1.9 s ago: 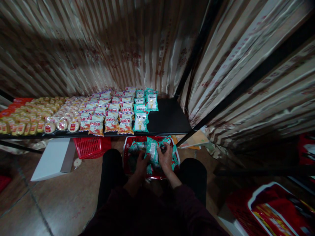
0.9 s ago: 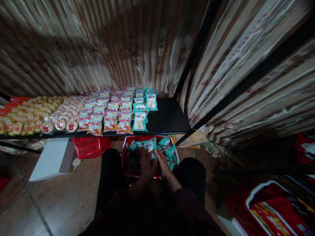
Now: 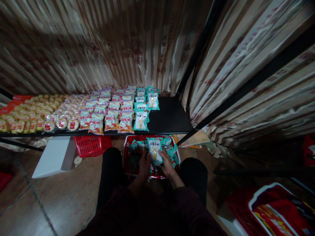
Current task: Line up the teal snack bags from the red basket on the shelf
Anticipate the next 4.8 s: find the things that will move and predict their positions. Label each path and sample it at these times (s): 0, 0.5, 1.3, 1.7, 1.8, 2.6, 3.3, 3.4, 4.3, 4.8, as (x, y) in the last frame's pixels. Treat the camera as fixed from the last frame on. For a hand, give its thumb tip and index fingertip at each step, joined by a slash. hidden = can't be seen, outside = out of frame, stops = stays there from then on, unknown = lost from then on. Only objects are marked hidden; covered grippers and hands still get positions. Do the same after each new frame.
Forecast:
teal snack bag: (155, 150) (156, 148) (161, 137) (162, 129) (162, 127) (161, 117) (158, 110) (158, 110) (156, 106) (155, 106)
left hand: (150, 153)/(150, 151) (152, 149)/(151, 149) (156, 140)/(156, 138) (157, 134)/(157, 130) (158, 132)/(156, 128) (158, 128)/(155, 120) (159, 118)/(157, 113) (159, 117)/(157, 112) (158, 113)/(157, 109) (158, 114)/(157, 109)
right hand: (159, 151)/(158, 146) (161, 150)/(160, 145) (164, 142)/(163, 136) (165, 134)/(164, 128) (164, 131)/(164, 125) (163, 120)/(163, 117) (159, 113)/(160, 110) (159, 113)/(160, 110) (157, 109)/(160, 105) (157, 110)/(159, 106)

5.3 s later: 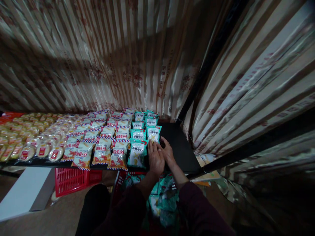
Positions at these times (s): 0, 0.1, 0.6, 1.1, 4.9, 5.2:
left hand: (159, 150)/(156, 142) (159, 151)/(156, 143) (159, 161)/(157, 152) (155, 198)/(157, 186) (143, 200)/(142, 188) (144, 205)/(145, 193)
right hand: (157, 143)/(160, 138) (157, 145)/(160, 139) (158, 151)/(159, 146) (156, 184)/(154, 178) (154, 201)/(156, 190) (154, 200)/(157, 188)

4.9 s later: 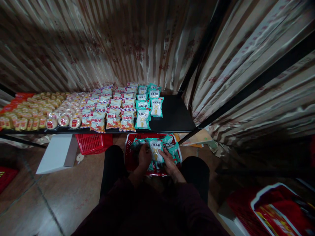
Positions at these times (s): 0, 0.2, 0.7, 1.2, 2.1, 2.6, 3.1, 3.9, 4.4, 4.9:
teal snack bag: (156, 151) (156, 149) (156, 151) (151, 150) (150, 150) (150, 149) (152, 149) (158, 147) (162, 139) (163, 129)
right hand: (159, 150)/(160, 145) (159, 149)/(161, 144) (162, 147)/(158, 143) (157, 149)/(155, 145) (157, 151)/(155, 148) (154, 152)/(154, 147) (151, 156)/(155, 147) (160, 152)/(160, 145) (164, 146)/(164, 138) (165, 134)/(166, 128)

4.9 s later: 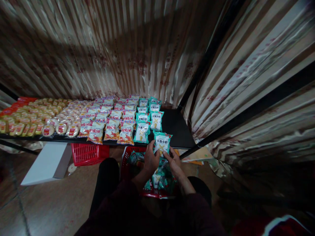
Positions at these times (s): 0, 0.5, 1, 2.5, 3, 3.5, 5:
teal snack bag: (162, 144) (162, 135) (163, 131) (159, 130) stops
left hand: (157, 151)/(154, 141) (158, 142)/(155, 132) (159, 139)/(158, 130) (161, 138)/(161, 128) (160, 138)/(159, 128) (160, 139)/(159, 128) (142, 170)/(141, 166)
right hand: (164, 151)/(165, 143) (163, 140)/(164, 134) (163, 136)/(165, 131) (164, 121)/(166, 118) (162, 114)/(162, 112) (164, 116)/(164, 114) (146, 173)/(145, 167)

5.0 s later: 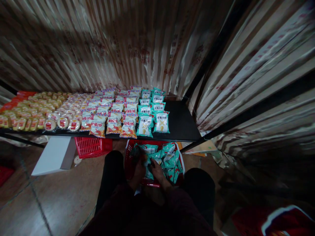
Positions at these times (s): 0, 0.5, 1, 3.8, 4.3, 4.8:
right hand: (149, 165)/(149, 159) (149, 159)/(147, 158) (152, 158)/(150, 158) (156, 161)/(154, 156) (155, 164)/(152, 158) (154, 164)/(152, 159)

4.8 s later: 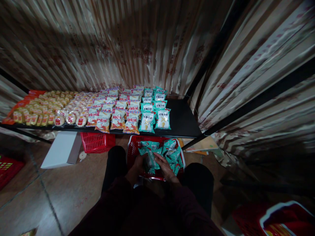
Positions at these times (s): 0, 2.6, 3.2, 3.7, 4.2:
teal snack bag: (150, 161) (159, 152) (169, 146) (179, 136) (184, 120)
left hand: (149, 153)/(149, 153) (159, 154)/(154, 149) (167, 149)/(163, 144) (176, 139)/(172, 133) (181, 126)/(177, 117)
right hand: (156, 158)/(154, 154) (163, 156)/(163, 149) (173, 151)/(173, 145) (184, 141)/(183, 136) (189, 125)/(189, 121)

